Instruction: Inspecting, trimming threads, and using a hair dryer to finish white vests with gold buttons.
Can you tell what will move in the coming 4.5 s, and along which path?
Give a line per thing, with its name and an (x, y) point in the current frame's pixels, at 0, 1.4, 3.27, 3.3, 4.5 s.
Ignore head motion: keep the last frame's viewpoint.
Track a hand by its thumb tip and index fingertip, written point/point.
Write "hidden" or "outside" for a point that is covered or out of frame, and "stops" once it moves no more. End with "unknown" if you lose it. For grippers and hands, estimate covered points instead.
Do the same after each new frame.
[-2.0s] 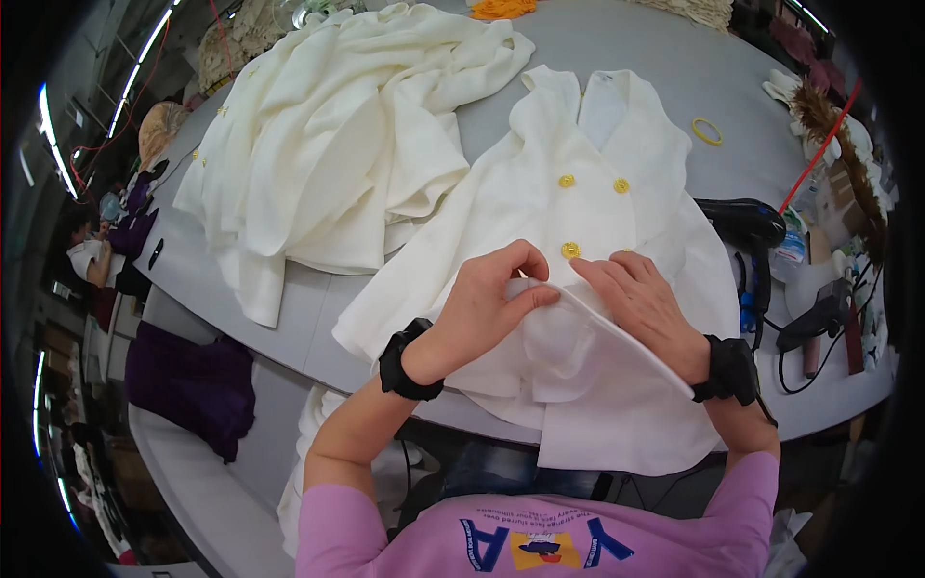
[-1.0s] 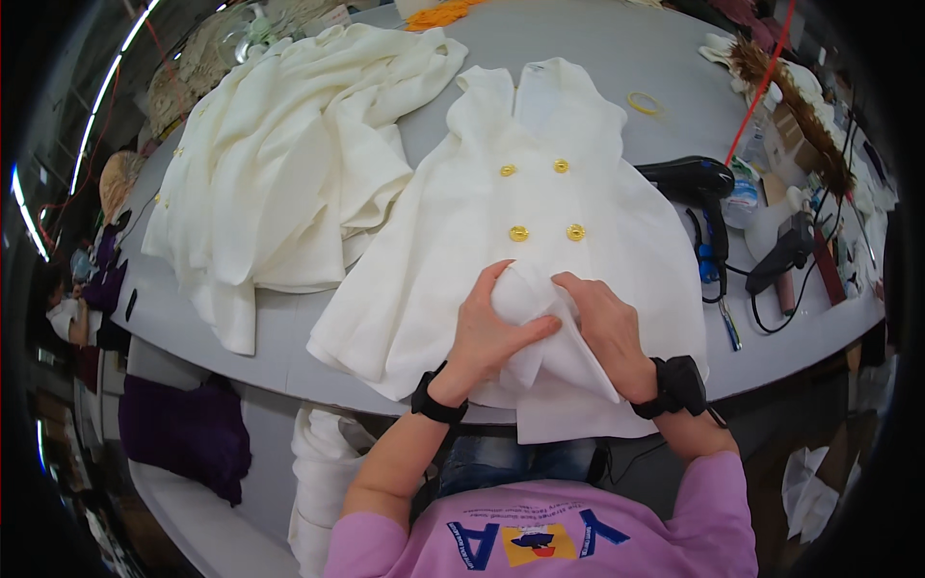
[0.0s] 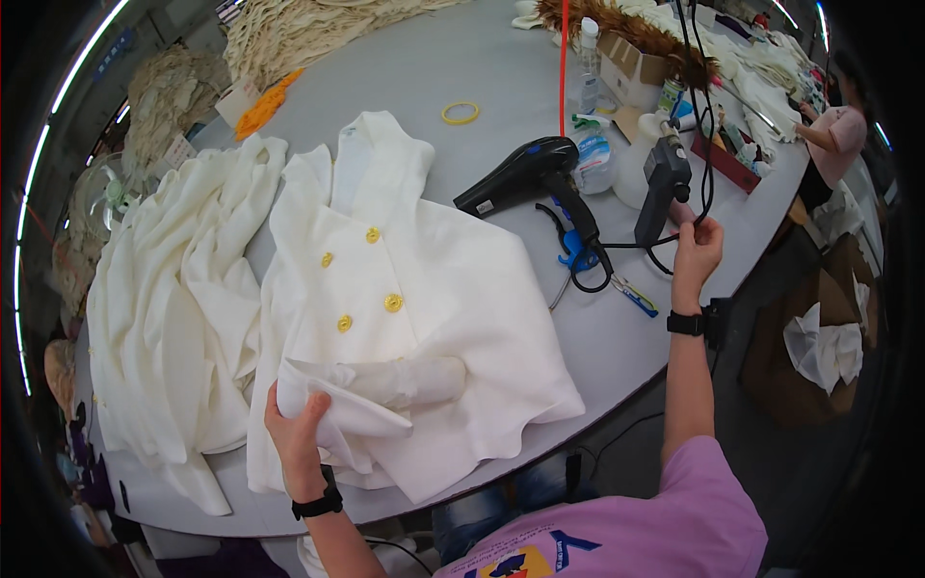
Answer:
white vest with gold buttons: (390, 303) (359, 333) (377, 329) (372, 327) (379, 332)
gray spray gun with white bottle: (661, 181) (731, 227) (598, 380) (615, 371) (673, 236)
rolled white cloth pad: (396, 380) (407, 364) (406, 366) (407, 362) (441, 384)
left hand: (323, 393)/(295, 370) (358, 370)/(305, 340) (335, 369)/(296, 363) (330, 373)/(294, 367) (382, 405)/(332, 393)
right hand: (675, 217)/(683, 217) (699, 274)/(704, 255) (591, 438)/(602, 410) (602, 425)/(616, 398) (563, 192)/(575, 174)

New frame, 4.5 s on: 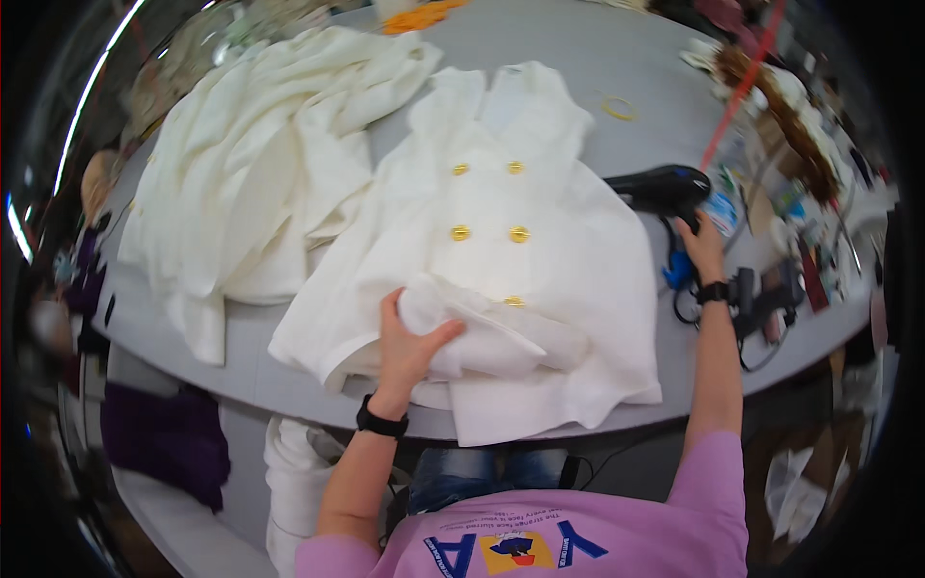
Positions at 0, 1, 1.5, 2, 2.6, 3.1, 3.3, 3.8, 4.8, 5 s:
white vest with gold buttons: (488, 253) (430, 282) (420, 289) (399, 300) (410, 310) (454, 310) (428, 301) (395, 299) (456, 286) (458, 286)
black hair dryer: (668, 189) (519, 198) (445, 220) (385, 266) (397, 227) (457, 238) (437, 264) (424, 295) (559, 284) (548, 302)
rolled white cloth pad: (520, 328) (560, 357) stops
left hand: (459, 322)/(408, 291) (504, 377)/(487, 334) (473, 383)/(471, 373) (432, 405)/(425, 395) (458, 376)/(445, 361) (455, 362)/(444, 330) (384, 375)/(373, 356) (386, 377)/(374, 356) (497, 420)/(479, 382) (469, 397)/(442, 362)
right hand: (679, 219)/(693, 210) (617, 263)/(615, 205) (578, 280)/(544, 222) (521, 305)/(469, 258) (521, 292)/(476, 237) (576, 303)/(541, 248) (547, 324)/(522, 267) (530, 342)/(502, 298) (638, 348)/(631, 298) (628, 360)/(623, 312)

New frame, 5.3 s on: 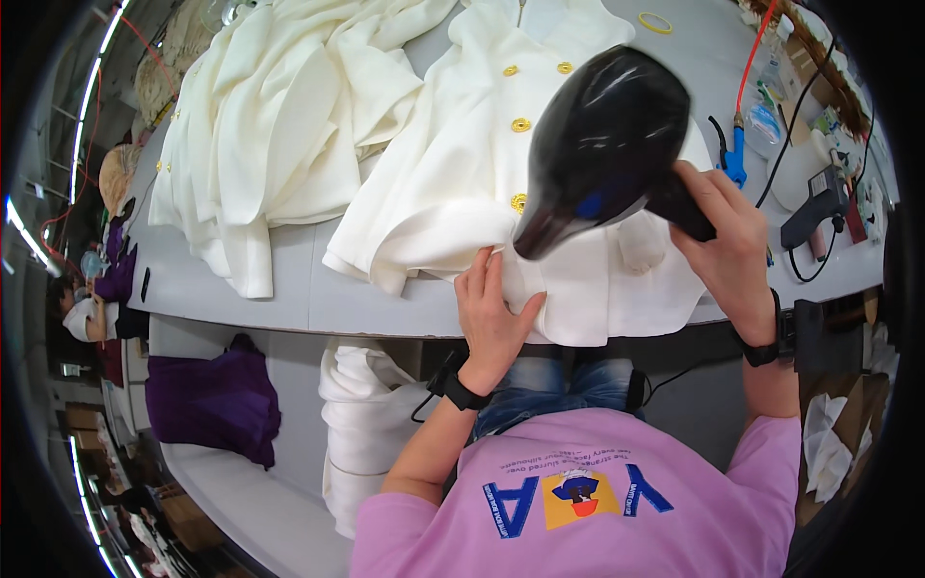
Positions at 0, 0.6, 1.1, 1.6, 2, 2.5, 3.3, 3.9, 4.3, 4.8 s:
white vest with gold buttons: (513, 173) (512, 172) (510, 172) (549, 162) (559, 166) (565, 167) (548, 176) (548, 180) (548, 179) (552, 172)
black hair dryer: (610, 144) (620, 152) (622, 125) (672, 120) (729, 105) (709, 101) stops
thread snips: (763, 240) (763, 240) (763, 240) (763, 240) hidden hidden (757, 256) (579, 297) (610, 329) (639, 233)
rolled white cloth pad: (642, 243) (642, 243) (642, 243) (642, 243) (642, 243) (642, 243) (642, 243) (642, 243) (642, 243) (623, 186)
left hand: (535, 297)/(500, 255) (491, 282)/(486, 251) (470, 270)/(482, 248) (475, 279)/(474, 255) (498, 301)/(501, 273) (529, 329)/(524, 305) (539, 316)/(529, 293) (514, 303)/(514, 301) (453, 287)/(437, 273) (473, 240)/(445, 176)
right hand: (686, 217)/(682, 158) (691, 218)/(690, 166) (674, 206)/(677, 153) (688, 177)/(706, 159) (730, 131)/(737, 147) (764, 155)/(766, 155) (755, 278)/(749, 258) (603, 317)/(591, 297) (591, 334)/(607, 321) (633, 236)/(654, 198)

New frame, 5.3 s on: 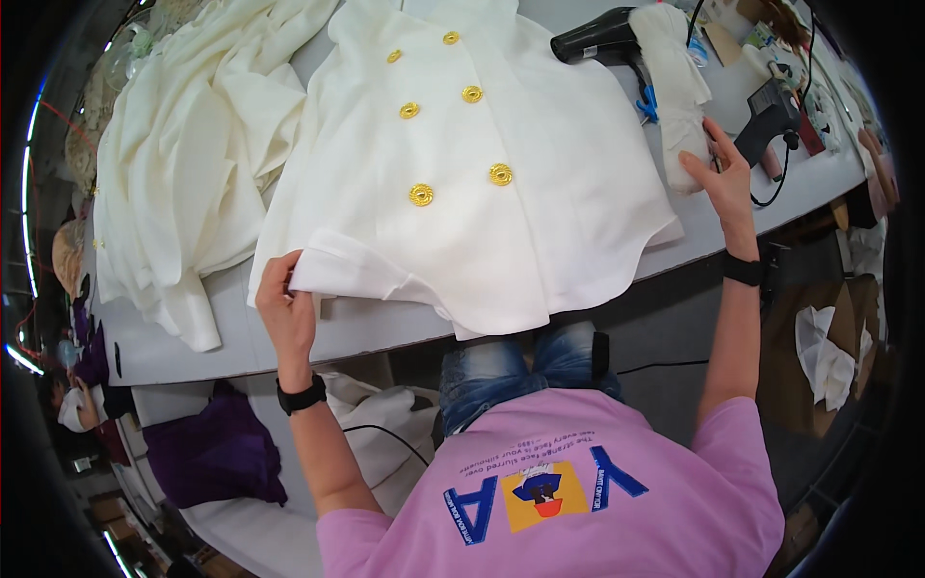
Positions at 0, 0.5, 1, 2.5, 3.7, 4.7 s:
white vest with gold buttons: (455, 159) (457, 156) (448, 136) (413, 124) (427, 176) (406, 184)
thread snips: (580, 246) (604, 297) (671, 209) (549, 177) (544, 145) (624, 109)
left hand: (306, 272)/(306, 253) (402, 311)/(435, 273) (329, 265)/(323, 265) (294, 256)/(269, 240) (339, 290)/(327, 276) (268, 248)/(282, 245)
right hand: (688, 155)/(696, 123) (614, 297)/(602, 278) (649, 212)/(641, 198) (555, 185)/(568, 155) (534, 142)/(533, 133) (602, 116)/(609, 121)

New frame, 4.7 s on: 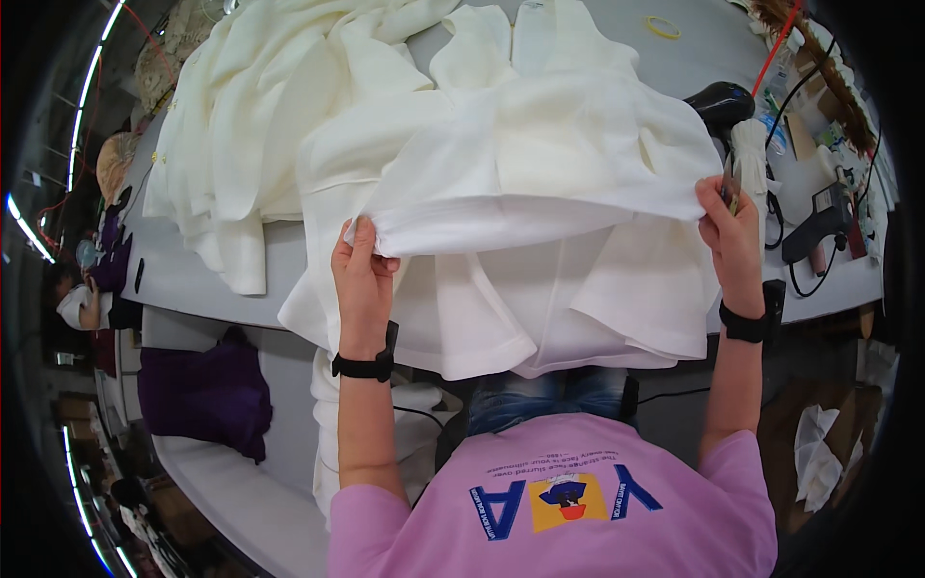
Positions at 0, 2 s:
thread snips: (728, 188) (537, 246)
left hand: (361, 215)/(375, 216) (476, 224)/(483, 229)
right hand: (699, 184)/(702, 190) (527, 254)/(538, 228)

